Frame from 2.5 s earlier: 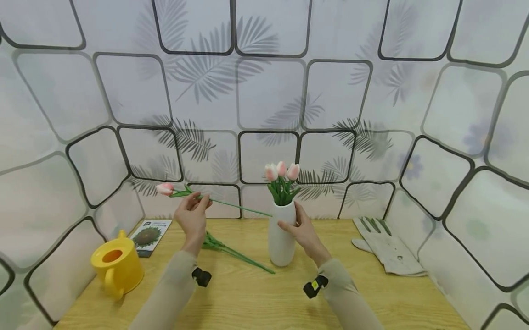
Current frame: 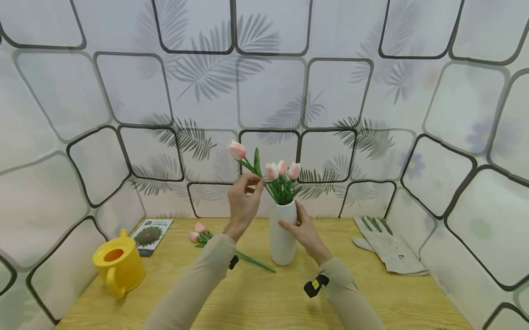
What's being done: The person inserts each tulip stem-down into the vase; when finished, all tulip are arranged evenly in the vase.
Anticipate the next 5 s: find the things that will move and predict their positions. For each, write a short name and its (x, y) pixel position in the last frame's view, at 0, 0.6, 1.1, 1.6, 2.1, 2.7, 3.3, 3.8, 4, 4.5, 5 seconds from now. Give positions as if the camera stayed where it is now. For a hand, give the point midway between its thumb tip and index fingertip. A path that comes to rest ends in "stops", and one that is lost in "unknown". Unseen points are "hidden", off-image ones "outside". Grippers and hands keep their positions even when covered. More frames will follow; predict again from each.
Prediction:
pink tulip with green stem: (262, 181) (273, 189) (276, 192) stops
left hand: (262, 179) (273, 191) (275, 193) (276, 192) (276, 192) (274, 196) (255, 206) (240, 218) (235, 223) (227, 239) (222, 244)

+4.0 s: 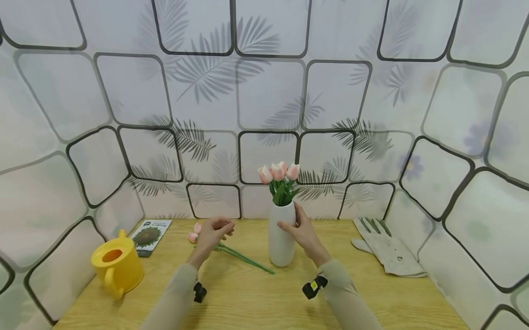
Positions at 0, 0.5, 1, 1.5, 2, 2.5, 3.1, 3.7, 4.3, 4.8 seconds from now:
pink tulip with green stem: (226, 251) (226, 251) (226, 251) (226, 250) (218, 242) (212, 222) (217, 203) (217, 189) (220, 183) (231, 178)
left hand: (234, 224) (226, 240) (220, 245) (220, 242) (207, 230) (209, 213) (213, 196) (211, 183) (216, 176) (231, 175)

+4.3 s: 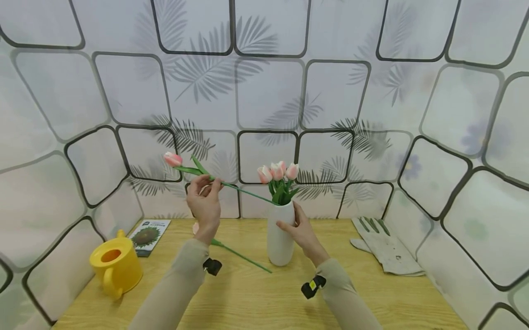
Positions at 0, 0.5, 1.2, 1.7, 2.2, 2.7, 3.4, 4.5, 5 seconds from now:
pink tulip with green stem: (220, 182) (230, 178) (253, 180) (261, 183) (270, 188) (270, 190) (273, 192) stops
left hand: (216, 176) (231, 175) (252, 177) (263, 182) (272, 192) (270, 190) (273, 191) (268, 201) (260, 214)

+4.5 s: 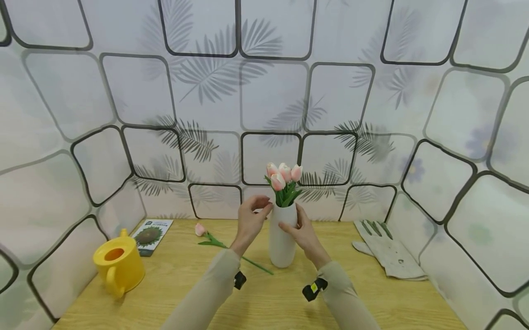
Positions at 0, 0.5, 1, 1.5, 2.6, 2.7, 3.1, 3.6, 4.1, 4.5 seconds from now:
pink tulip with green stem: (226, 247) (226, 247) (226, 247) (226, 247) (228, 249) (229, 249) (226, 252) (223, 239) (220, 223) (221, 213)
left hand: (271, 202) (263, 215) (246, 224) (234, 232) (224, 241) (224, 241) (224, 243) (221, 232) (217, 214) (215, 204)

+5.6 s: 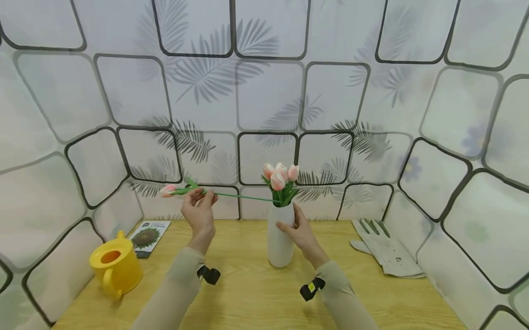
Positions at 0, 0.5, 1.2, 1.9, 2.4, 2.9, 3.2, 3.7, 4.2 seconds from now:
pink tulip with green stem: (212, 193) (211, 188) (217, 171) (241, 171) (256, 182) (266, 188) (270, 190) (272, 193) (273, 197)
left hand: (210, 188) (208, 182) (215, 166) (241, 167) (256, 177) (267, 188) (272, 194) (274, 198) (276, 203)

